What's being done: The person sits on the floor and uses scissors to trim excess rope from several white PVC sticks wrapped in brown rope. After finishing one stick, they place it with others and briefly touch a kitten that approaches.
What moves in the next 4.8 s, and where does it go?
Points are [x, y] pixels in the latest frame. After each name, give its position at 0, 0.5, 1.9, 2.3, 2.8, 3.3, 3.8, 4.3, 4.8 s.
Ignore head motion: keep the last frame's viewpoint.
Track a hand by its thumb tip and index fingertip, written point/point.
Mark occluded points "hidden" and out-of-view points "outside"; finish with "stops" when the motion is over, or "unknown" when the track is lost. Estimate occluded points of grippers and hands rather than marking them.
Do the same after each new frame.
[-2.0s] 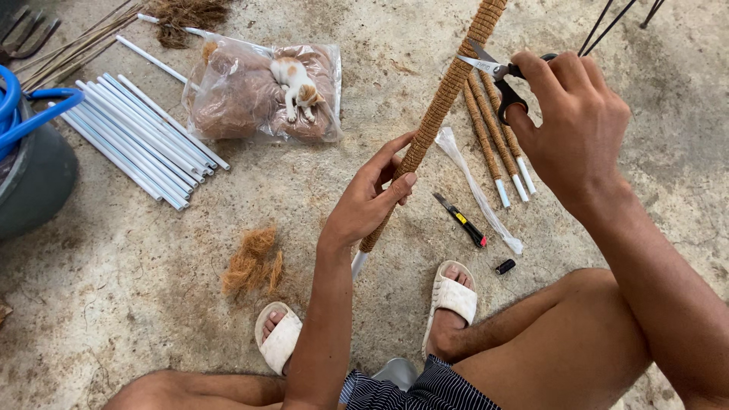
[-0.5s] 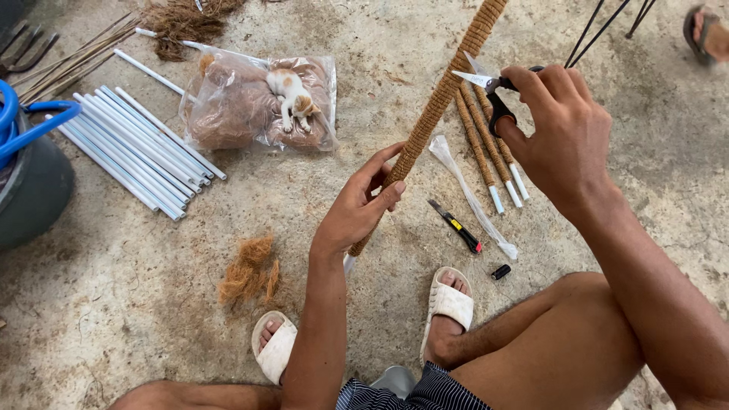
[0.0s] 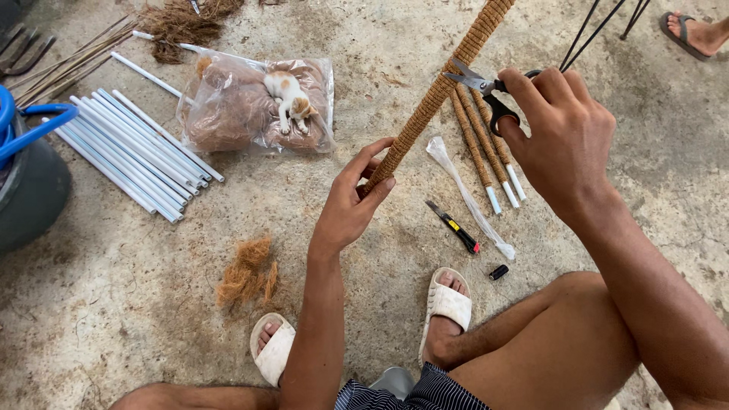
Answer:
black-handled scissors: [489, 87] [490, 87] [511, 72] [506, 72] [504, 80] [506, 81] [515, 74] [513, 75] [524, 69]
right hand: [504, 108]/[510, 84] [507, 105]/[510, 85] [518, 103]/[535, 74] [523, 95]/[531, 75] [523, 107]/[529, 83] [519, 109]/[528, 84] [526, 106]/[541, 79] [529, 96]/[541, 79] [530, 103]/[553, 77]

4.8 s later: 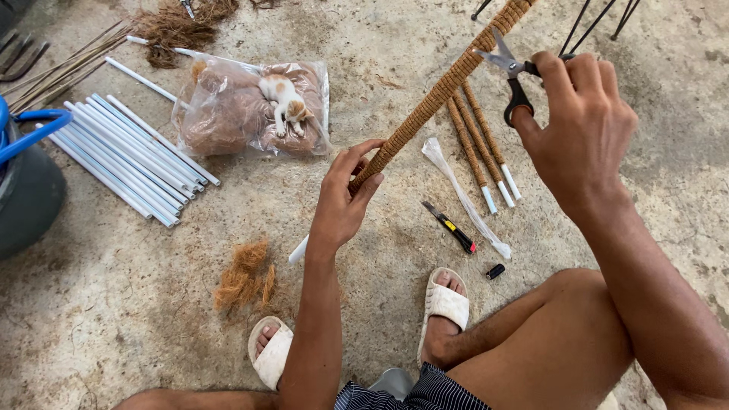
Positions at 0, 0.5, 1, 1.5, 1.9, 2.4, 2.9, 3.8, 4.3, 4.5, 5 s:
rope-wrapped white PVC stick: [410, 126] [408, 129] [410, 129] [405, 123] [398, 120] [413, 126] [420, 127] [355, 130] [398, 137] stops
black-handled scissors: [515, 69] [522, 65] [529, 64] [535, 61] [536, 60] [530, 59] [545, 50] [461, 127] [441, 116] [443, 114] [447, 113]
left hand: [385, 180]/[382, 145] [384, 179]/[381, 144] [383, 181]/[381, 146] [380, 179]/[377, 142] [373, 173]/[373, 143] [376, 181]/[383, 155] [378, 183]/[387, 159] [357, 159]/[373, 133] [389, 169]/[404, 144] [392, 172]/[405, 147] [398, 175]/[392, 142]
right hand: [522, 103]/[544, 78] [532, 99]/[550, 76] [529, 99]/[555, 74] [539, 88]/[557, 75] [537, 93]/[555, 68] [533, 93]/[552, 67] [550, 80]/[563, 63] [466, 159]/[469, 124] [453, 144]/[456, 108] [461, 131]/[461, 105] [464, 139]/[468, 103]

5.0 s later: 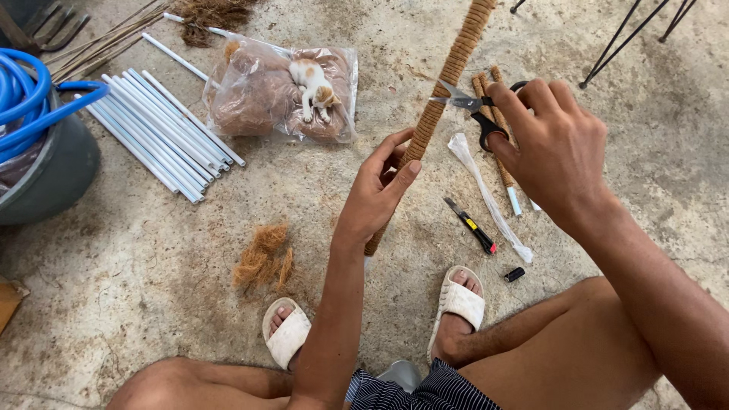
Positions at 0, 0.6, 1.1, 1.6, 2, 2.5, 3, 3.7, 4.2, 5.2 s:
rope-wrapped white PVC stick: [425, 129] [423, 126] [421, 126] [421, 129] [417, 128] [392, 137] [383, 141] [387, 135] [387, 140] [380, 144]
black-handled scissors: [476, 105] [470, 112] [471, 110] [458, 127] [466, 114] [469, 122] [443, 147] [424, 179] [432, 173] [433, 185]
left hand: [421, 166]/[416, 132] [420, 164]/[411, 131] [418, 165]/[408, 131] [418, 168]/[408, 132] [415, 163]/[405, 131] [387, 147]/[401, 126] [375, 141]/[397, 122] [390, 152]/[384, 127] [381, 145]/[393, 122] [388, 147]/[384, 140]
right hand: [491, 133]/[498, 96] [489, 135]/[489, 103] [486, 137]/[491, 104] [474, 151]/[476, 118] [483, 138]/[488, 108] [476, 151]/[482, 113] [458, 174]/[457, 136] [446, 196]/[431, 162] [456, 183]/[439, 161] [454, 205]/[442, 172]

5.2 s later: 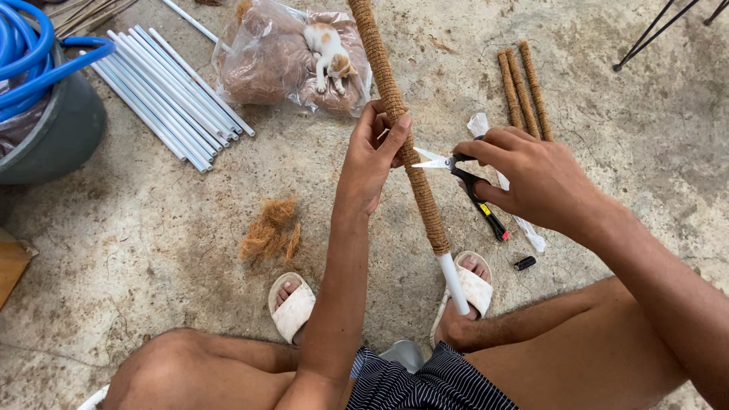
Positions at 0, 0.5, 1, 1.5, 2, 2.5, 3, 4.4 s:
rope-wrapped white PVC stick: [398, 116] [406, 121] [406, 121] [404, 125] [406, 125] [391, 125] [379, 106] [436, 79]
black-handled scissors: [451, 163] [446, 167] [449, 167] [453, 157] [454, 157] [462, 152] [444, 177] [474, 127]
left hand: [407, 119]/[402, 112] [410, 120]/[411, 125] [421, 125]/[413, 132] [412, 121]/[414, 131] [412, 120]/[417, 134] [401, 119]/[403, 118] [379, 109]/[383, 105] [437, 144]/[443, 104]
right hand: [472, 185]/[462, 149] [471, 186]/[459, 154] [473, 184]/[461, 154] [475, 174]/[464, 140] [474, 175]/[463, 144] [463, 188]/[463, 165] [444, 210]/[434, 191] [485, 154]/[485, 120]

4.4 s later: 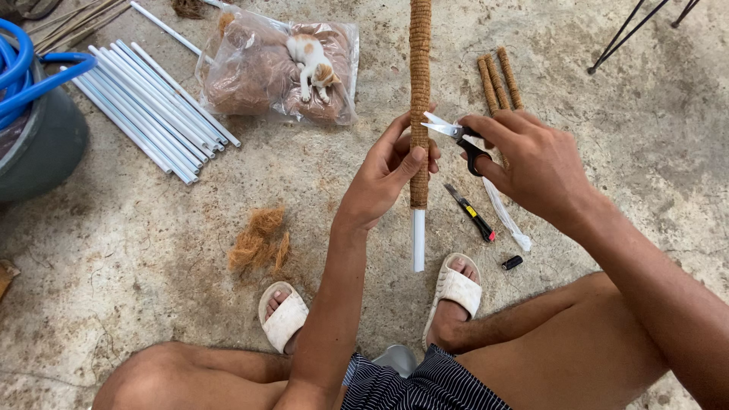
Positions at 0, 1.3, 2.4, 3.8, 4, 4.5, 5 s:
rope-wrapped white PVC stick: [419, 87] [373, 77] [360, 82] [344, 87] [356, 91] [381, 97] [389, 102]
black-handled scissors: [458, 132] [441, 167] [441, 173] [536, 103] [504, 118] [447, 163] [441, 164]
left hand: [422, 151]/[427, 111] [401, 134]/[379, 105] [383, 122]/[393, 101] [353, 118]/[385, 101] [338, 117]/[395, 101] [372, 119]/[395, 112] [391, 125]/[393, 115]
right hand: [470, 158]/[468, 125] [458, 187]/[443, 151] [461, 191]/[443, 160] [507, 127]/[522, 109] [488, 156]/[502, 119] [458, 185]/[449, 146] [460, 184]/[448, 148]

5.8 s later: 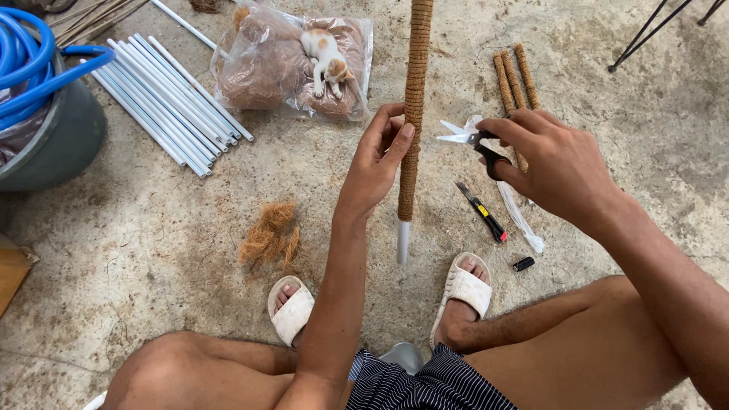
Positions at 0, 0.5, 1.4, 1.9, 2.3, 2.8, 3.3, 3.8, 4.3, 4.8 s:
rope-wrapped white PVC stick: [415, 96] [415, 98] [445, 107] [449, 108] [447, 112] [448, 111] [450, 115] [455, 111] [437, 107] [425, 101]
black-handled scissors: [474, 139] [482, 125] [522, 74] [529, 64] [523, 71] [547, 58] [564, 44] [547, 55] [484, 106] [463, 128]
left hand: [413, 128]/[417, 115] [403, 123]/[425, 119] [426, 139]/[446, 141] [428, 142]/[446, 145] [424, 141]/[449, 148] [423, 139]/[449, 146] [420, 139]/[452, 147] [419, 144]/[453, 152] [415, 133]/[448, 134] [409, 127]/[432, 124]
right hand: [488, 166]/[485, 128] [492, 149]/[495, 114] [522, 103]/[545, 72] [548, 85]/[551, 67] [541, 89]/[550, 62] [550, 87]/[568, 63] [558, 76]/[580, 55] [540, 84]/[561, 63] [491, 138]/[503, 92] [476, 153]/[476, 109]

